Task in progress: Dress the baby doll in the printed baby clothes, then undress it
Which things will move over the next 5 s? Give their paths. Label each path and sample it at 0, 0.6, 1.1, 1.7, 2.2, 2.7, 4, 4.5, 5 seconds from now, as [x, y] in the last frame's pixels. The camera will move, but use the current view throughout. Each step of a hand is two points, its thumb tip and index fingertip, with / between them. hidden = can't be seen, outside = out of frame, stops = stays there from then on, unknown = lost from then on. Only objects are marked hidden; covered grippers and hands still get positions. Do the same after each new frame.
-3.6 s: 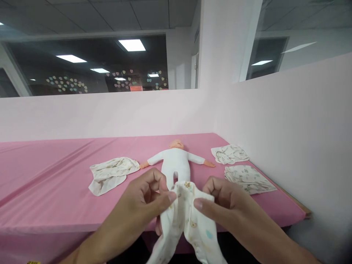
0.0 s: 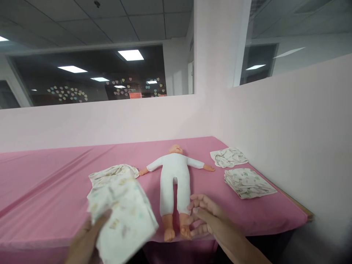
printed baby pants: [122, 219] [92, 218] [59, 218] stops
printed long-sleeved baby shirt: [229, 157] [229, 157] [231, 156] [174, 167] [173, 180] [165, 209] [165, 184] [173, 179] [127, 211]
right hand: [192, 204]/[190, 199] [214, 178]/[214, 176] [215, 155]/[219, 155] [191, 149]/[187, 148] [206, 152]/[208, 162] [177, 197]/[177, 189] unknown

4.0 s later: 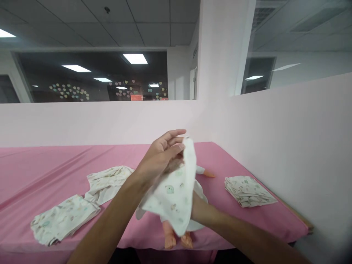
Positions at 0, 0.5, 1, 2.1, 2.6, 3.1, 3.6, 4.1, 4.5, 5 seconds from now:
printed long-sleeved baby shirt: [173, 189] [185, 184] [143, 215] [173, 174] [177, 182] [146, 205] [153, 189] [163, 235] [159, 236] [160, 236]
left hand: [183, 141]/[181, 129] [155, 174]/[156, 169] [136, 144]/[133, 143] [139, 147]/[140, 148] [192, 208]/[186, 194] [168, 177]/[167, 195] [141, 169]/[155, 175] unknown

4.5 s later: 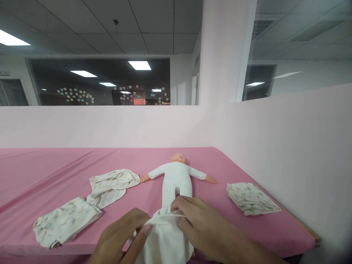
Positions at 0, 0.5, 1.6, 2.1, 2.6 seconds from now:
printed long-sleeved baby shirt: [164, 238] [163, 240] [156, 232] [163, 253] [140, 221]
right hand: [184, 216]/[174, 217] [206, 208]/[199, 214] [196, 202]/[196, 213] [220, 234]/[232, 237] [166, 171]/[173, 176]

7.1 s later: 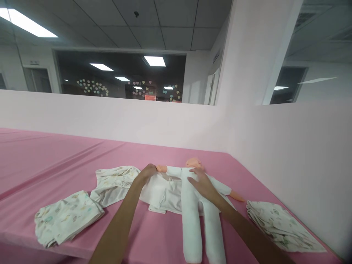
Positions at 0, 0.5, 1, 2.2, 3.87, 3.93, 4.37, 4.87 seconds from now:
printed long-sleeved baby shirt: [169, 194] [169, 188] [172, 187] [179, 184] hidden hidden [206, 203] [206, 202]
baby doll with white body: [195, 194] [196, 193] hidden [193, 195] [189, 194] [188, 193] [187, 194] [185, 194]
left hand: [161, 169]/[161, 172] [166, 154]/[163, 159] [181, 173]/[182, 171] [216, 189]/[218, 181] [227, 188]/[225, 182] [228, 188]/[226, 182] [224, 184]/[219, 182] [223, 190]/[219, 186]
right hand: [191, 176]/[190, 170] [169, 166]/[172, 165] unknown

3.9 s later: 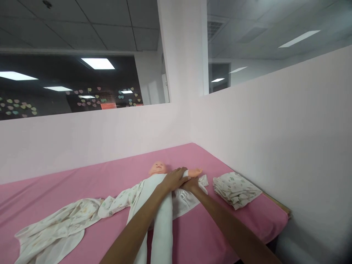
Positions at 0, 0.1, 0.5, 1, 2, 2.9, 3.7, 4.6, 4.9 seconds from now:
printed long-sleeved baby shirt: hidden hidden [179, 198] [178, 198] [157, 196] [156, 195] [156, 199] stops
left hand: [189, 177]/[188, 171] [190, 177]/[188, 171] [187, 174]/[184, 174] [188, 180]/[186, 177] [137, 202]/[139, 204] [158, 209]/[162, 205] [148, 175]/[149, 175] [152, 174]/[152, 176] [151, 175]/[152, 177]

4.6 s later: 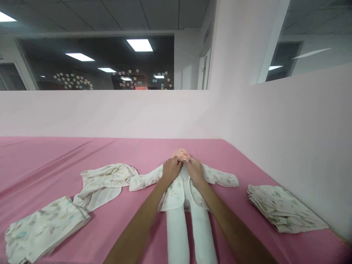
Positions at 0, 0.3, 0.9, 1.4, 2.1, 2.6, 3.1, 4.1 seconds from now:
left hand: [181, 161]/[179, 163] [180, 162]/[180, 164] [179, 161]/[179, 166] [179, 164]/[182, 166] [178, 173]/[178, 175] [178, 165]/[178, 171] [180, 165]/[181, 164] [183, 168]/[182, 173]
right hand: [185, 159]/[183, 163] [184, 162]/[180, 163] [184, 165]/[181, 162] [185, 166]/[183, 165] [190, 172]/[187, 173] [194, 169]/[192, 171] [197, 166]/[195, 168] [189, 167]/[186, 166]

